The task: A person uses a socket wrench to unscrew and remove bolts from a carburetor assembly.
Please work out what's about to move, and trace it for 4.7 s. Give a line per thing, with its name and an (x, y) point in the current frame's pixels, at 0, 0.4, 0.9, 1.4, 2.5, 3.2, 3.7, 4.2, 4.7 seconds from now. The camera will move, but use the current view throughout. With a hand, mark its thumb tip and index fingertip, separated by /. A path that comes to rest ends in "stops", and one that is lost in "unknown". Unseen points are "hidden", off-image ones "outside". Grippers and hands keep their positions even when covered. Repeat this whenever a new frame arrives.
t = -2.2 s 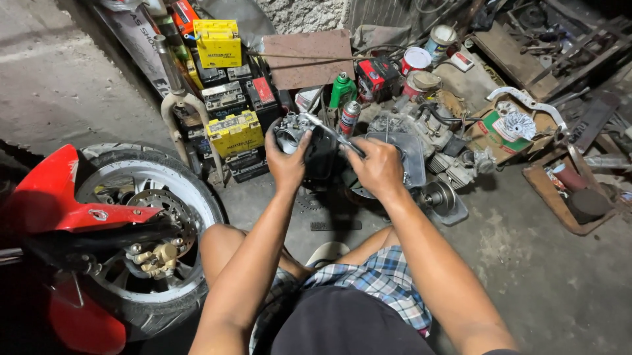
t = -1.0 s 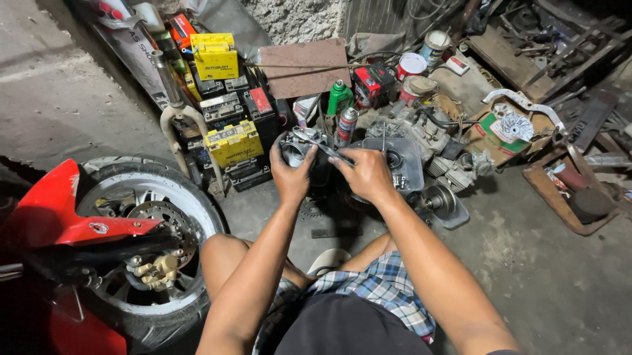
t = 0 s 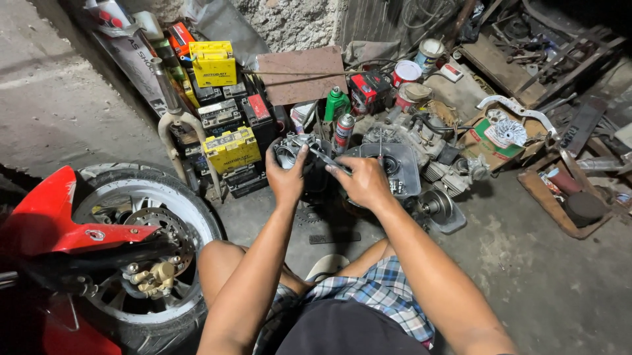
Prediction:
left hand: (307, 147)/(280, 139) (303, 147)/(278, 141) (300, 147)/(277, 145) (303, 149)/(279, 146) (288, 147)/(272, 149) (291, 148)/(277, 151) (289, 147)/(275, 151) (295, 146)/(280, 150) (289, 150)/(276, 154)

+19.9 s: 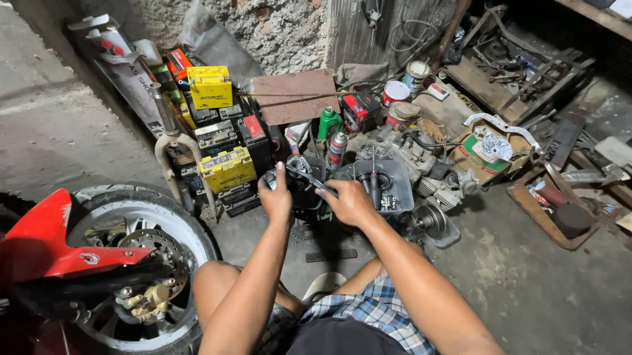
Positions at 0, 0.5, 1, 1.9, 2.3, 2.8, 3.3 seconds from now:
left hand: (280, 166)/(270, 177) (280, 166)/(270, 176) (281, 166)/(270, 177) (281, 164)/(270, 174) (280, 160)/(270, 169) (274, 157)/(267, 169) (273, 155)/(268, 166)

